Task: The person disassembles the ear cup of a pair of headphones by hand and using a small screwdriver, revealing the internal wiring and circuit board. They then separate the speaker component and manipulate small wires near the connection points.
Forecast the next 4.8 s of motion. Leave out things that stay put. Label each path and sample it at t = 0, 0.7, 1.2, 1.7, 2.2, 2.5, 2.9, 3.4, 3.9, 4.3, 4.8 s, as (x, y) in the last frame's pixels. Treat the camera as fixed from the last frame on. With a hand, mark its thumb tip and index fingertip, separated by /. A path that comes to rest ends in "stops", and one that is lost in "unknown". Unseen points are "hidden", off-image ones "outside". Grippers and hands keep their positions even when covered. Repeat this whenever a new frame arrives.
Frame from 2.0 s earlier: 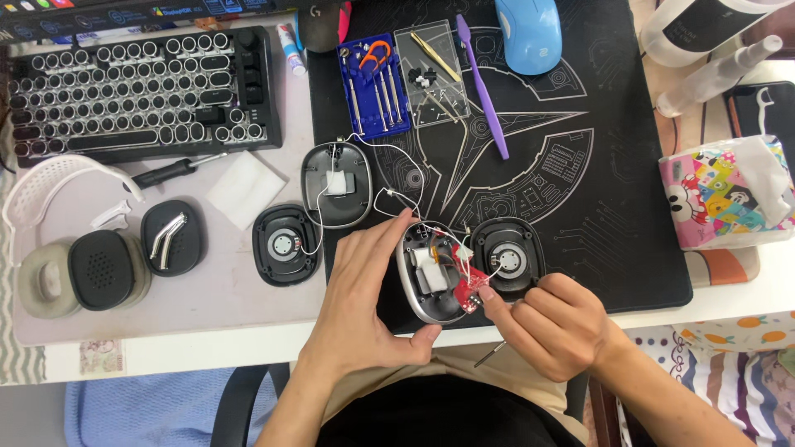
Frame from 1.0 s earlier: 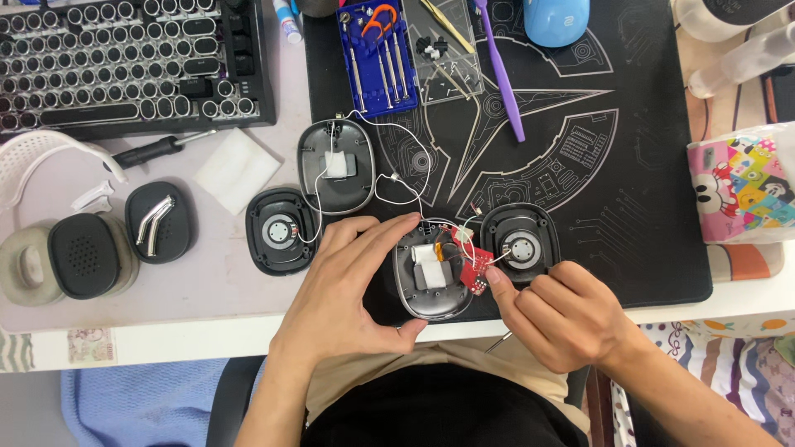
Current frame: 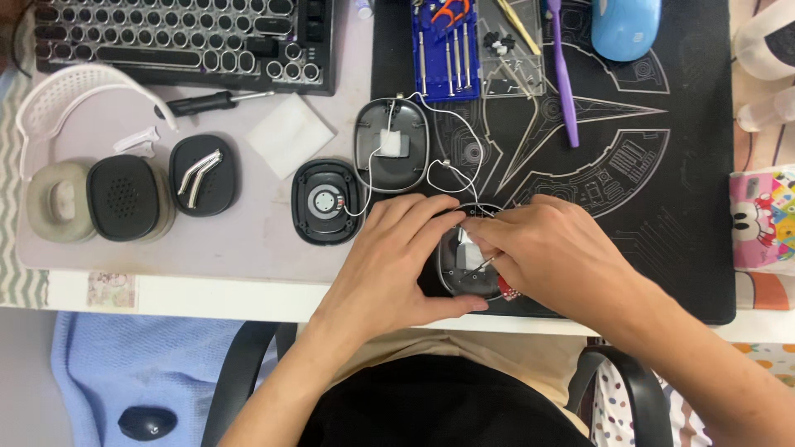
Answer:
small metal screwdriver with dark tip: (487, 262) hidden hidden hidden hidden hidden hidden hidden (513, 240) (516, 234) (504, 227)
right hand: (507, 241)/(504, 255) (474, 230)/(465, 233) (466, 231)/(460, 238) (467, 232)/(453, 232) (467, 234)/(451, 230) (468, 234)/(451, 228) (468, 235)/(452, 229) (468, 237)/(451, 232) (474, 255)/(468, 263) (482, 244)/(469, 220) (469, 240)/(474, 239)

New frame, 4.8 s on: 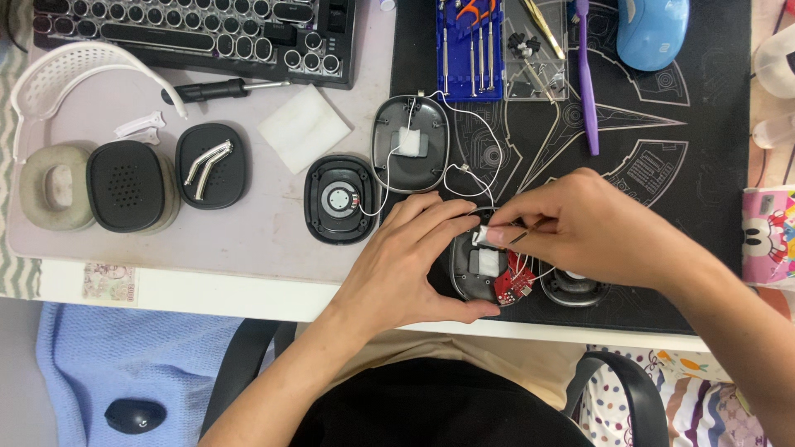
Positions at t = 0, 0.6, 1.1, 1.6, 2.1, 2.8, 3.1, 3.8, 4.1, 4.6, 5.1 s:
silver-rimmed ear cup shell: (484, 261) (472, 252) (465, 256) (465, 258) (477, 259) stops
red circuit board: (513, 282) (525, 265) (547, 240) (538, 223) (522, 225) (541, 213) (549, 214) (556, 223) (561, 218) (565, 244) (560, 207)
small silver battery with yellow tape: (484, 236) (542, 227) (586, 196) (527, 170) (522, 227) (514, 236) (520, 240) (527, 231) (531, 233) (531, 225) (552, 155)
small metal screwdriver with dark tip: (524, 233) (602, 209) (658, 170) (583, 156) (562, 246) (552, 281) (550, 282) (577, 301) (584, 317) (594, 280) (594, 225)
left hand: (495, 312)/(476, 219) (479, 300)/(475, 221) (470, 307)/(463, 217) (480, 318)/(465, 218) (523, 259)/(519, 223) (513, 254)/(514, 228) (520, 255)/(520, 232) (516, 247)/(524, 221) (519, 249)/(521, 225) (517, 237)/(511, 225) (486, 225)/(490, 210)
right hand: (488, 245)/(491, 244) (554, 233)/(540, 240) (594, 194)/(579, 200) (539, 175)/(531, 175) (528, 245)/(521, 227) (528, 245)/(520, 234) (538, 231)/(532, 239) (532, 252)/(537, 226) (546, 248)/(544, 245) (540, 235)/(557, 221) (563, 169)/(575, 168)

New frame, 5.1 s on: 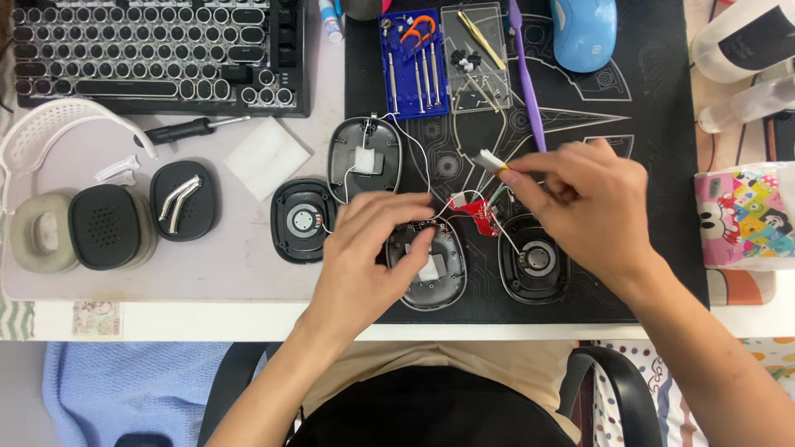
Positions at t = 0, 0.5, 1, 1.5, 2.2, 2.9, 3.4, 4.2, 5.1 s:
silver-rimmed ear cup shell: (429, 264) (426, 263) (423, 265) (426, 256) (406, 285) (397, 288) (411, 283) (402, 260) (401, 267)
red circuit board: (476, 211) (472, 221) (442, 219) stops
small metal screwdriver with dark tip: (537, 224) (538, 180) (464, 247) (467, 230) (462, 264) (482, 285) (480, 275) (459, 282) (443, 259)
left hand: (430, 233)/(430, 219) (465, 330)/(393, 243) (455, 304)/(391, 251) (462, 305)/(400, 245) (431, 320)/(387, 239) (421, 317)/(374, 245) (432, 310)/(394, 241) (420, 276)/(381, 228) (416, 273)/(386, 249)
right hand: (504, 174)/(514, 172) (507, 179)/(527, 178) (445, 232)/(450, 235) (453, 223)/(450, 218) (452, 254)/(455, 258) (464, 280)/(471, 287) (455, 260)/(459, 263) (432, 248)/(440, 249) (425, 238)/(431, 251)

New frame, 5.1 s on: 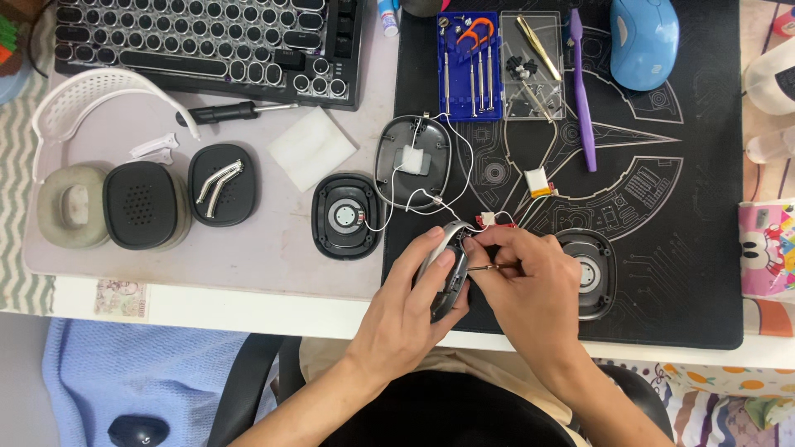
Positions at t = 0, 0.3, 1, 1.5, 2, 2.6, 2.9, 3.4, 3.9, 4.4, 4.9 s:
silver-rimmed ear cup shell: (445, 271) (448, 266) (448, 263) (443, 257) (441, 258) (459, 266) (463, 269) (467, 275) stops
small metal screwdriver with dark tip: (487, 267) (490, 259) (484, 264) (482, 263) (531, 268) (538, 278) (552, 267) (541, 244) (568, 275) (562, 268) (561, 268)
left hand: (463, 279)/(445, 254) (466, 273)/(438, 237) (462, 272)/(438, 235) (464, 272)/(429, 225) (473, 279)/(418, 213) (486, 305)/(424, 231) (463, 277)/(429, 241) (461, 258)/(456, 234) (459, 249)/(458, 229) (459, 254)/(470, 234) (455, 252)/(472, 233)
right hand: (470, 244)/(476, 257) (476, 249)/(480, 252) (471, 244)/(477, 249) (468, 241)/(473, 240) (534, 268)/(521, 259) (502, 289)/(519, 273) (501, 274)/(530, 270) (550, 260)/(540, 239) (527, 254)/(542, 259) (525, 265)/(542, 256) (542, 260)/(530, 260)

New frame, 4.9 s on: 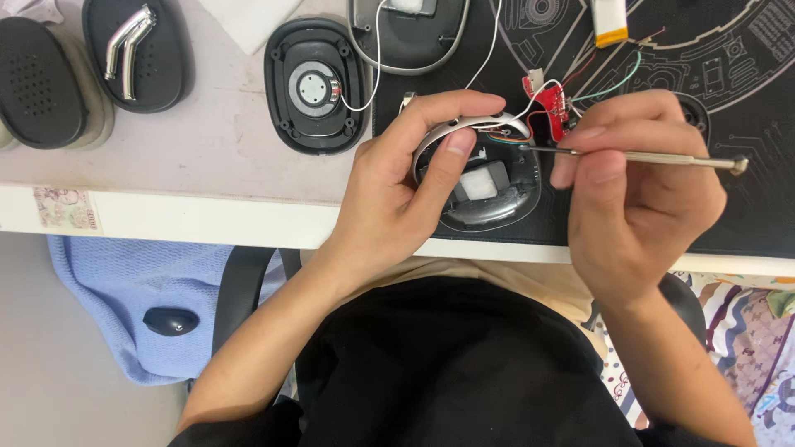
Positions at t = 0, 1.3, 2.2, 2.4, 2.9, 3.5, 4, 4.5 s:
small metal screwdriver with dark tip: (640, 156) outside outside stops
small silver precision screwdriver: outside outside (659, 72) (603, 114) (572, 125) (573, 126) (548, 156) (533, 172)
right hand: (604, 144)/(581, 145) outside (651, 110)/(677, 79) (633, 100)/(600, 109) (593, 130)/(590, 116) (596, 132)/(585, 118) (564, 120)/(526, 156) (539, 143)/(530, 156)

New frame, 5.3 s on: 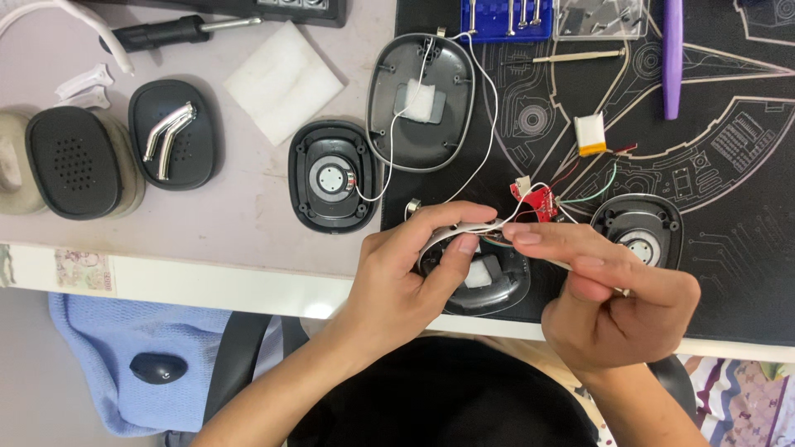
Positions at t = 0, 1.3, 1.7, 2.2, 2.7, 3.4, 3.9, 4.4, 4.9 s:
silver-rimmed ear cup shell: (477, 268) (468, 271) (461, 277) (464, 272) (464, 269) (463, 263) (470, 261) (477, 254) (474, 254)
small silver precision screwdriver: (562, 263) (507, 272) (483, 271) (509, 250) (501, 226) (513, 219) (562, 180) (495, 251) (469, 247)
left hand: (470, 239)/(485, 215) (468, 250)/(470, 210) (460, 246)/(467, 219) (456, 227)/(463, 208) (437, 214)/(471, 196) (417, 183)/(478, 193) (421, 182)/(474, 201) (435, 203)/(466, 187) (436, 205)/(466, 186)
right hand: (592, 277)/(578, 260) (509, 244)/(501, 242) (495, 246)/(501, 253) (504, 218)/(499, 211) (497, 219)/(489, 214) (503, 197)/(505, 201) (557, 178)/(538, 184) (517, 258)/(524, 266) (483, 258)/(484, 271)

